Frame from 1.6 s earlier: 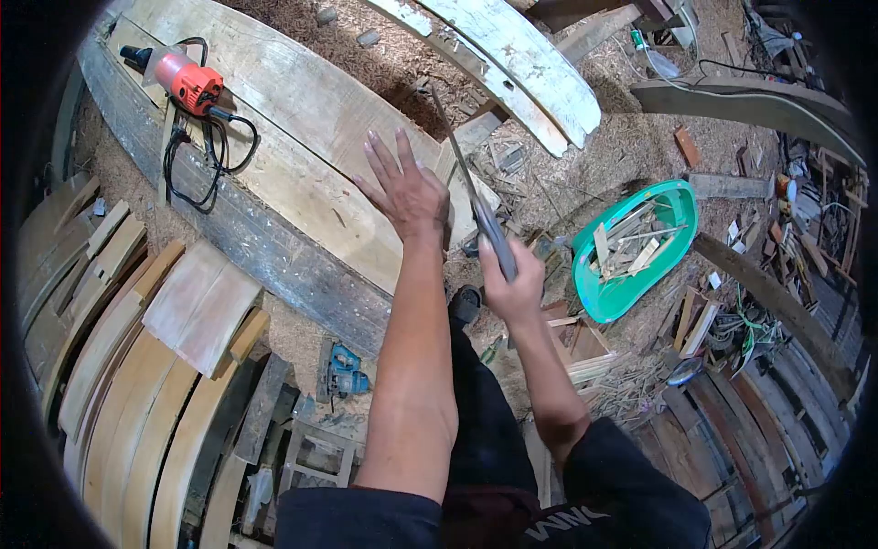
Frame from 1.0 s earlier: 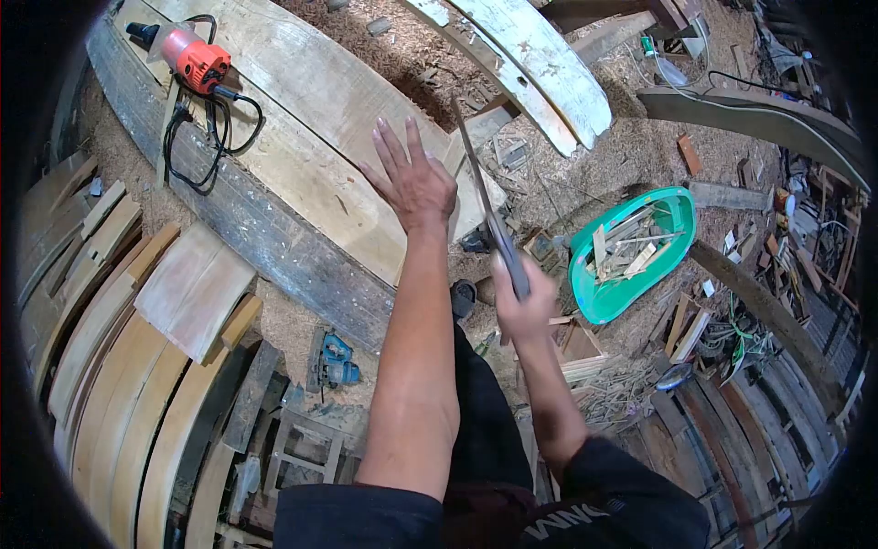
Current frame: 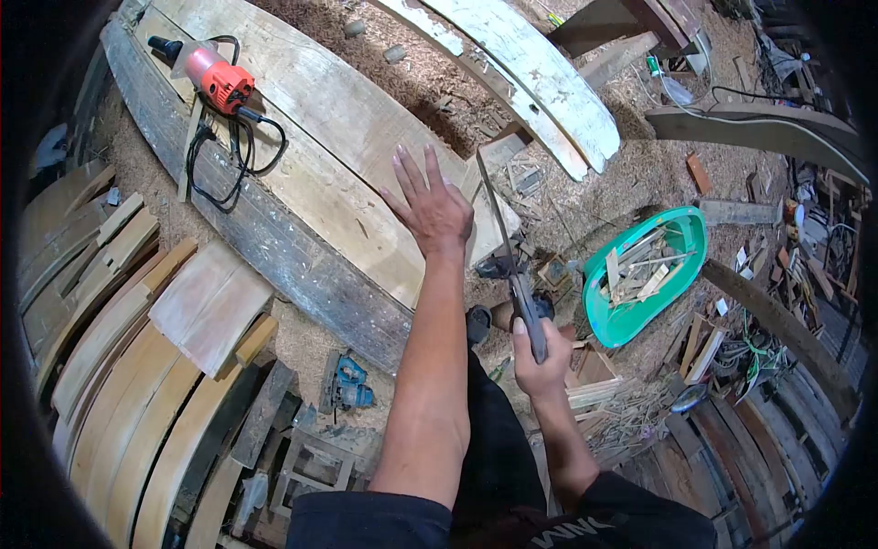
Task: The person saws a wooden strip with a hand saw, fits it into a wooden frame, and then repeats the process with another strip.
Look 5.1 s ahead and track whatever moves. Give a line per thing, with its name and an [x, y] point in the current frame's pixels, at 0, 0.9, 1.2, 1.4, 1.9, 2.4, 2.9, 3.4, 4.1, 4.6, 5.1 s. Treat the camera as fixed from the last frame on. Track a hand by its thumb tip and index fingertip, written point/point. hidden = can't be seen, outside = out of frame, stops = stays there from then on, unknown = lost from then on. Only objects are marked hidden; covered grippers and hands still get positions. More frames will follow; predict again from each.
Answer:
hand saw with grey handle: [513, 266] [496, 210] [503, 237] [495, 205] [493, 201] [514, 210] [512, 259] [512, 257] [516, 262] [501, 213] [513, 239]
right hand: [517, 315]/[520, 322] [505, 265]/[510, 273] [508, 277]/[514, 291] [501, 255]/[509, 270] [502, 249]/[509, 260] [522, 262]/[524, 277] [520, 316]/[528, 329] [518, 306]/[524, 315] [522, 311]/[527, 320] [509, 262]/[513, 266] [521, 285]/[526, 299]

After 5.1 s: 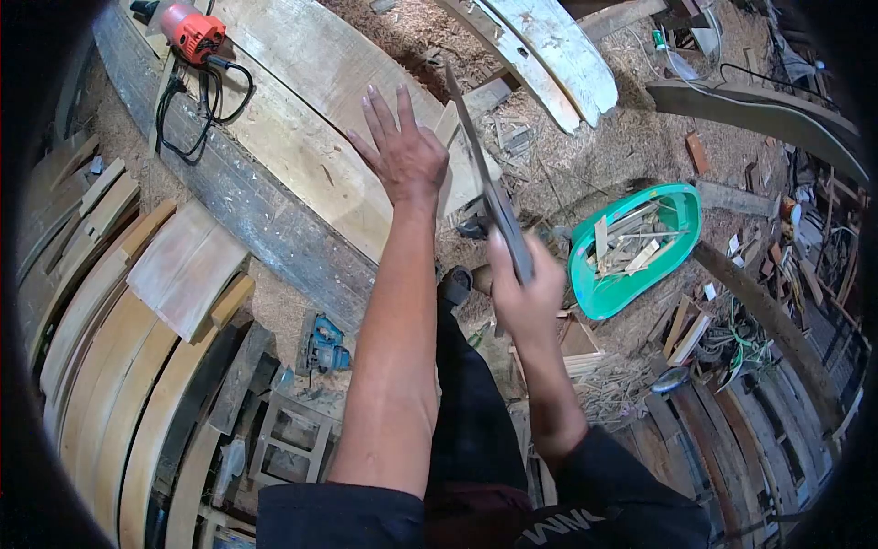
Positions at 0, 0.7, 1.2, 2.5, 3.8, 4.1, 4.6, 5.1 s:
hand saw with grey handle: [488, 185] [484, 175] [489, 197] [483, 191] [476, 180] [488, 203] [470, 152] [488, 198]
right hand: [495, 238]/[501, 255] [490, 230]/[496, 242] [492, 252]/[498, 264] [487, 252]/[493, 264] [479, 235]/[488, 251] [491, 252]/[496, 263] [475, 203]/[484, 221] [492, 259]/[495, 271]

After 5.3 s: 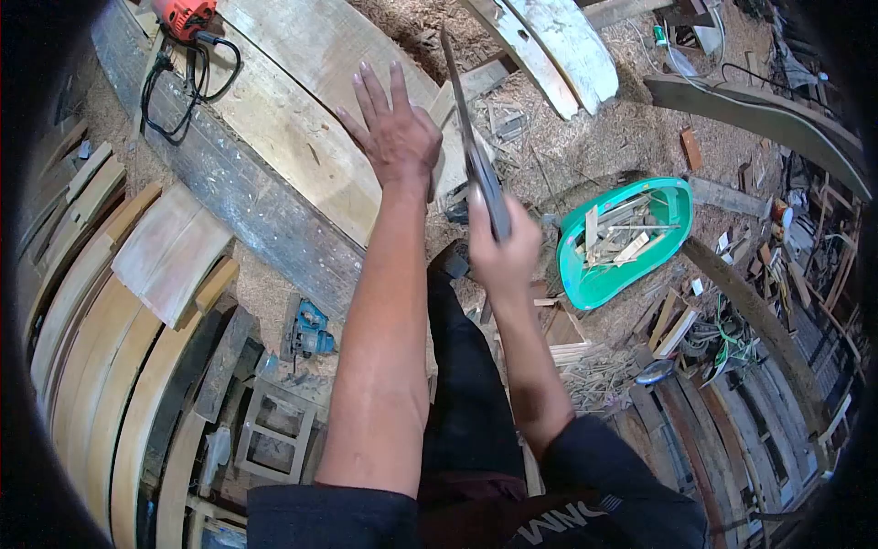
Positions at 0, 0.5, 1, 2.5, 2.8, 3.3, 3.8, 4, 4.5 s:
hand saw with grey handle: [471, 144] [487, 86] [481, 177] [488, 189] [489, 188] [488, 182] [474, 135] [475, 130] [488, 160]
right hand: [473, 193]/[479, 208] [483, 142]/[485, 164] [482, 241]/[488, 259] [489, 251]/[495, 272] [491, 249]/[497, 265] [492, 231]/[498, 253] [473, 189]/[482, 200] [479, 175]/[485, 190] [491, 217]/[497, 240]

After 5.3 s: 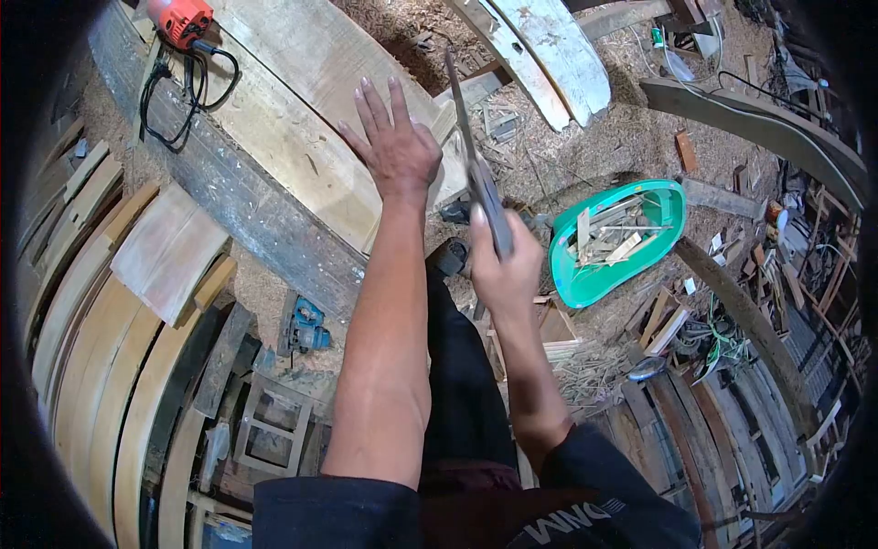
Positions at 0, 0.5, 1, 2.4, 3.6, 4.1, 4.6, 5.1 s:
hand saw with grey handle: [473, 162] [483, 220] [463, 147] [481, 214] [473, 212] [473, 193] [467, 164] [476, 220]
right hand: [476, 215]/[484, 233] [482, 277]/[486, 285] [466, 195]/[466, 213] [480, 280]/[487, 291] [470, 268]/[474, 278] [472, 248]/[476, 261] [469, 224]/[474, 237] [473, 263]/[475, 267]

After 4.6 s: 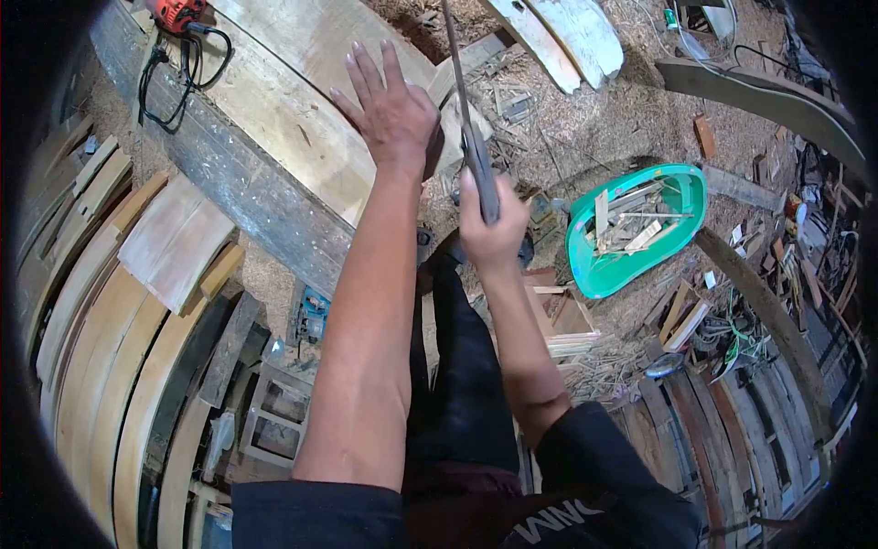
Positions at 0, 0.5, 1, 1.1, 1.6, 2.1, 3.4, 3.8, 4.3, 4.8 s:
hand saw with grey handle: [466, 124] [479, 186] [474, 138] [468, 123] [478, 188] [477, 161] [474, 140] [476, 155] [487, 195] [468, 112]
right hand: [470, 190]/[477, 206] [475, 234]/[478, 239] [478, 192]/[484, 210] [470, 179]/[479, 197] [475, 246]/[479, 259] [474, 219]/[479, 231] [477, 193]/[478, 207] [473, 210]/[475, 222] [483, 259]/[483, 268] [466, 165]/[471, 182]

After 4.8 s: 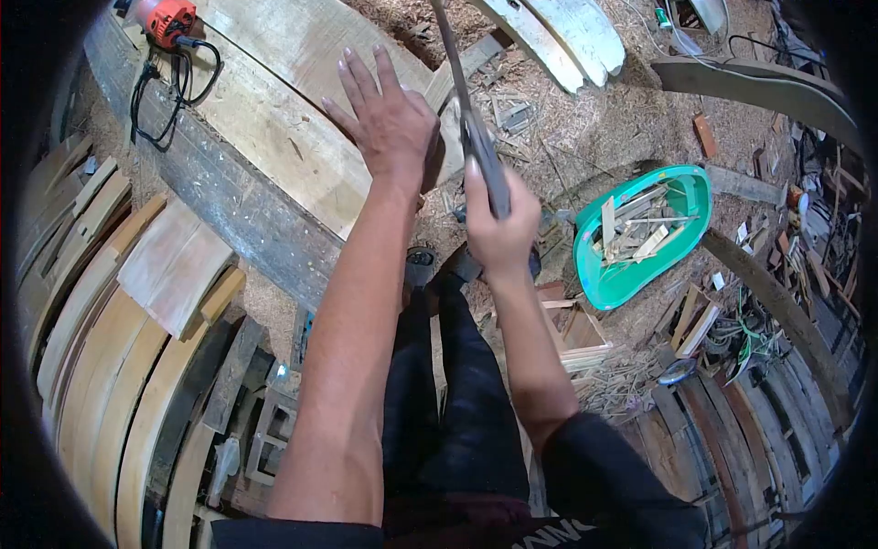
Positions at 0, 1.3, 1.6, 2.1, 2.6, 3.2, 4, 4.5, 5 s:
hand saw with grey handle: [468, 114] [489, 204] [485, 176] [486, 189] [468, 112] [490, 189] [467, 212] [486, 181] [502, 142]
right hand: [470, 172]/[476, 190] [488, 256]/[491, 262] [485, 237]/[488, 247] [490, 253]/[492, 261] [473, 170]/[479, 190] [491, 248]/[491, 260] [474, 250]/[481, 263] [494, 255]/[501, 267] [518, 198]/[520, 227]

